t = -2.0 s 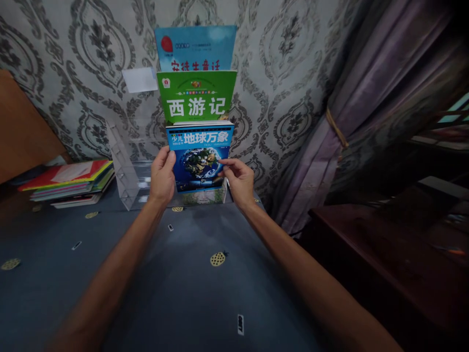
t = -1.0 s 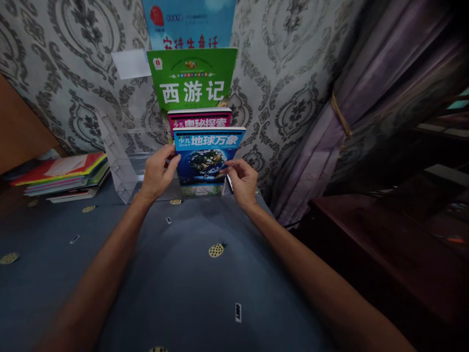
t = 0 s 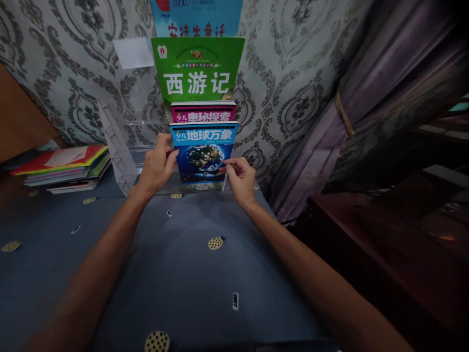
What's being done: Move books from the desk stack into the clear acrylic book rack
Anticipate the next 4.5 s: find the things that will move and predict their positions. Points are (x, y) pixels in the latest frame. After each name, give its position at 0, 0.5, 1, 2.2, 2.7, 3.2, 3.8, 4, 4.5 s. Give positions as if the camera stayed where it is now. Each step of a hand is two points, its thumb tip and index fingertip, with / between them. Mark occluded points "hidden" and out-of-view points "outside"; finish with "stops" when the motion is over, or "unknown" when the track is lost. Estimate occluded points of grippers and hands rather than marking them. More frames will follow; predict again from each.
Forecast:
blue book with Earth cover: (203, 155) (204, 158) (202, 165) stops
left hand: (178, 152)/(177, 140) (180, 154)/(181, 149) (178, 159)/(178, 153) (179, 166)/(179, 161) (178, 169)/(179, 163) (180, 167)/(178, 160) (179, 168)/(179, 163) (178, 171)/(179, 165) (177, 175)/(176, 164)
right hand: (226, 165)/(223, 164) (225, 169)/(221, 167) (224, 175)/(219, 174) (222, 159)/(221, 149) (222, 157)/(218, 153) (220, 161)/(219, 149) (219, 165)/(219, 154) (219, 166)/(219, 156) (220, 171)/(220, 159)

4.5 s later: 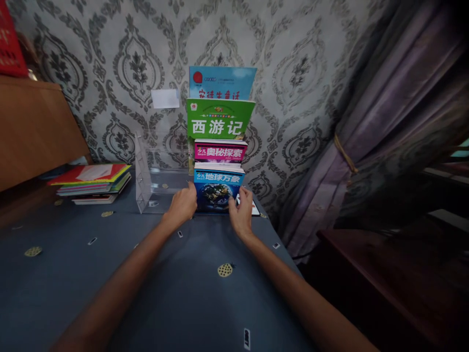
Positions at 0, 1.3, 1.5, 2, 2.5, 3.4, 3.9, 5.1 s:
red picture puzzle book: (89, 174) (89, 174) (89, 174) (89, 174) (89, 174) (89, 174) (91, 172) (79, 203)
right hand: (231, 197)/(231, 186) (234, 218)/(237, 210) (239, 218)/(242, 210) (244, 217)/(245, 209) (237, 223)/(233, 213) (232, 223)/(228, 220) (230, 223)/(226, 224) (230, 227)/(224, 225)

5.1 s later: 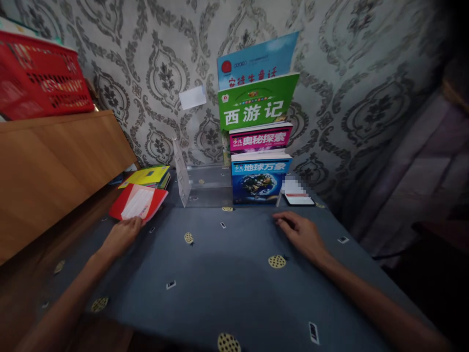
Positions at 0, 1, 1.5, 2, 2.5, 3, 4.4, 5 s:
red picture puzzle book: (138, 202) (208, 275) (209, 274) (211, 275) (204, 271) (209, 276) (235, 250) (241, 265)
left hand: (142, 226)/(140, 229) (227, 295)/(232, 282) (172, 242)/(181, 230) (172, 236)/(177, 225) (174, 240)/(177, 229) (191, 307)/(198, 264) (208, 238)/(213, 248) (210, 232)/(215, 224)
right hand: (278, 220)/(270, 219) (249, 248)/(236, 245) (181, 281)/(177, 271) (169, 268)/(165, 257) (219, 260)/(214, 242) (239, 343)/(227, 290) (249, 226)/(250, 213) (217, 246)/(210, 233)

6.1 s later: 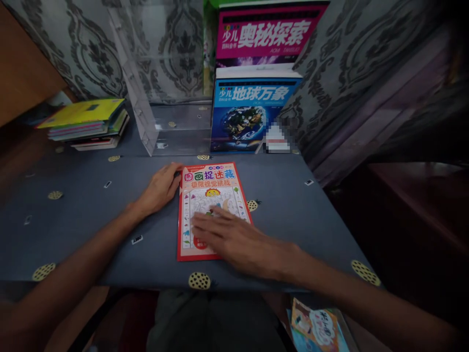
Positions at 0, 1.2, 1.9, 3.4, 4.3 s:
red picture puzzle book: (213, 208) (214, 209) (202, 208) (188, 196) (183, 202)
left hand: (181, 177)/(186, 170) (215, 186)/(221, 179) (241, 273)/(248, 268) (226, 198)/(220, 197) (173, 186)/(177, 176)
right hand: (212, 242)/(192, 233) (234, 174)/(221, 165) (231, 178)/(224, 167) (244, 185)/(232, 175) (233, 199)/(222, 192)

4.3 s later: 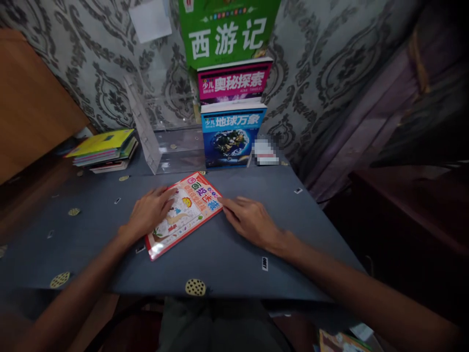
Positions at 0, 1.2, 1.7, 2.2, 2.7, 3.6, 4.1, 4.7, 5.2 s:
red picture puzzle book: (181, 212) (192, 208) (191, 211) (191, 211) (194, 212) (190, 211) (189, 209) (175, 184) (178, 192)
left hand: (173, 199)/(176, 190) (212, 244)/(215, 232) (215, 241)/(214, 236) (212, 243)/(214, 235) (186, 194)/(187, 186) (177, 188)/(175, 179) (170, 188)/(171, 185) (125, 158)/(150, 159) (138, 177)/(151, 188)
right hand: (225, 209)/(216, 202) (217, 208)/(205, 202) (230, 231)/(213, 223) (223, 246)/(215, 247) (205, 188)/(205, 177) (198, 239)/(203, 210) (200, 226)/(209, 200) (207, 179)/(202, 161) (210, 185)/(207, 186)

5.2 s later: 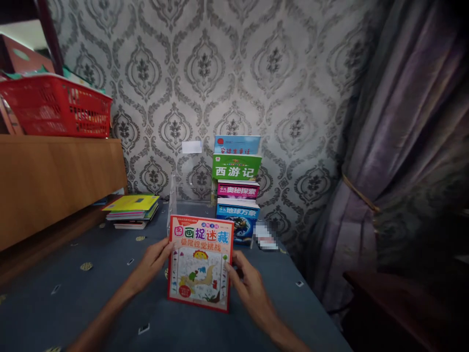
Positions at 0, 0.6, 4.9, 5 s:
red picture puzzle book: (200, 262) (189, 260) hidden hidden
left hand: (178, 244)/(178, 253) (164, 248)/(165, 251) unknown
right hand: (224, 261)/(221, 261) (213, 252)/(214, 261) (205, 221)/(197, 221) (206, 240)/(200, 242)

